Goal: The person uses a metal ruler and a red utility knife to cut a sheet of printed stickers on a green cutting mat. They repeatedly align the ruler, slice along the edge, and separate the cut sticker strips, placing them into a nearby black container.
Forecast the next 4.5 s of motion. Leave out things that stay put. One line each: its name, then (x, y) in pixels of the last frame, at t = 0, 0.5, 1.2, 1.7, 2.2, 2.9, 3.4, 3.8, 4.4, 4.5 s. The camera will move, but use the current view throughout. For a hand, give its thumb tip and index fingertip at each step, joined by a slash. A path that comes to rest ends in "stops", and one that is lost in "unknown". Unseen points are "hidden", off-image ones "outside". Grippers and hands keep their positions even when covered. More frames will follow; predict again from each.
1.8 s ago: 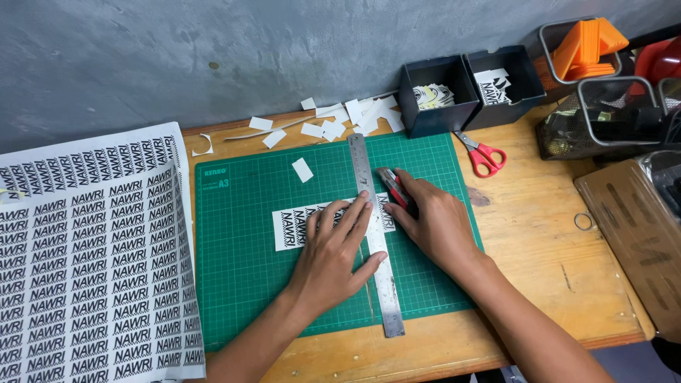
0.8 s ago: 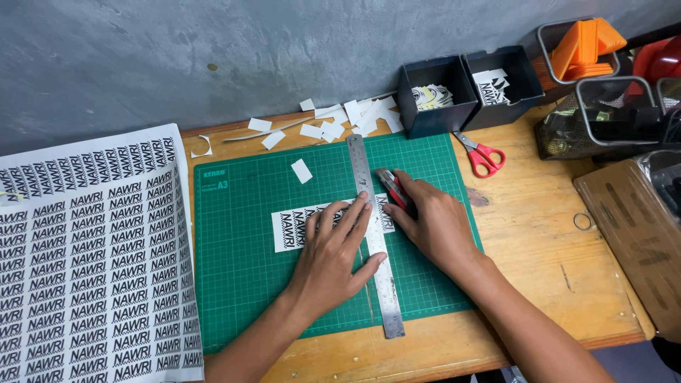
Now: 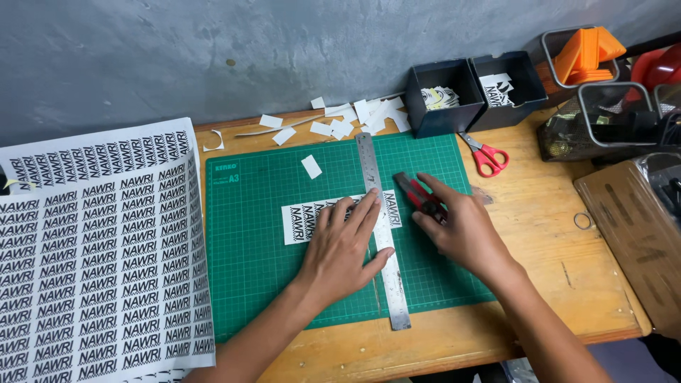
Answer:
red utility knife: (420, 198) (396, 213) (392, 221) (395, 242) (405, 255) (410, 246) (439, 214) (504, 143) (505, 135) (507, 123)
strip of NAWRI stickers: (339, 218) (339, 216) (338, 217) (337, 215) (338, 214) (333, 215) (332, 215) (325, 215) stops
single NAWRI sticker: hidden hidden hidden hidden (389, 208) (394, 204) (422, 156) (504, 89) stops
left hand: (392, 251)/(379, 204) (391, 252)/(383, 208) (386, 252)/(379, 208) (389, 248)/(382, 205) (390, 249)/(381, 203) (394, 246)/(392, 205) (409, 234)/(420, 179) (472, 164)/(495, 107) (441, 187)/(465, 124) (436, 188)/(456, 125)
right hand: (419, 217)/(418, 172) (400, 236)/(400, 197) (397, 251)/(398, 204) (406, 276)/(405, 228) (409, 281)/(408, 235) (416, 258)/(400, 215) (440, 222)/(425, 181) (507, 152)/(501, 110) (507, 145)/(501, 108) (515, 135)/(502, 104)

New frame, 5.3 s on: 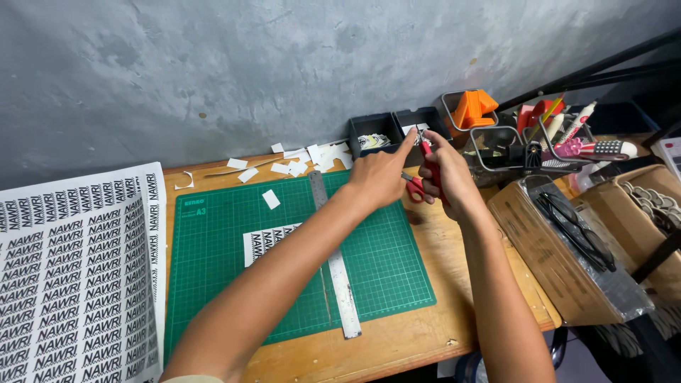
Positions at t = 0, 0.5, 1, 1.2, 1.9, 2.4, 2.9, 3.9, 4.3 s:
red utility knife: (432, 165) (429, 162) (412, 167) (410, 168) (369, 226) (355, 229) (359, 224) stops
metal ruler: (334, 254) (334, 254) (334, 254) (334, 254) (334, 248) (334, 249) (334, 250) (321, 248) (332, 249)
strip of NAWRI stickers: (279, 240) (279, 240) (279, 240) (279, 240) (286, 243) (286, 244) (288, 244) (295, 244) (308, 246)
left hand: (402, 180)/(411, 132) (402, 183)/(413, 132) (400, 193)/(405, 140) (401, 193)/(405, 141) (330, 254)/(337, 209) (328, 276)/(313, 235) (345, 273)/(326, 223) (332, 269)/(310, 216) (342, 264)/(328, 218)
right hand: (428, 154)/(423, 132) (426, 160)/(421, 136) (414, 173)/(407, 147) (413, 178)/(408, 147) (376, 240)/(362, 199) (363, 245)/(353, 209) (365, 237)/(359, 205) stops

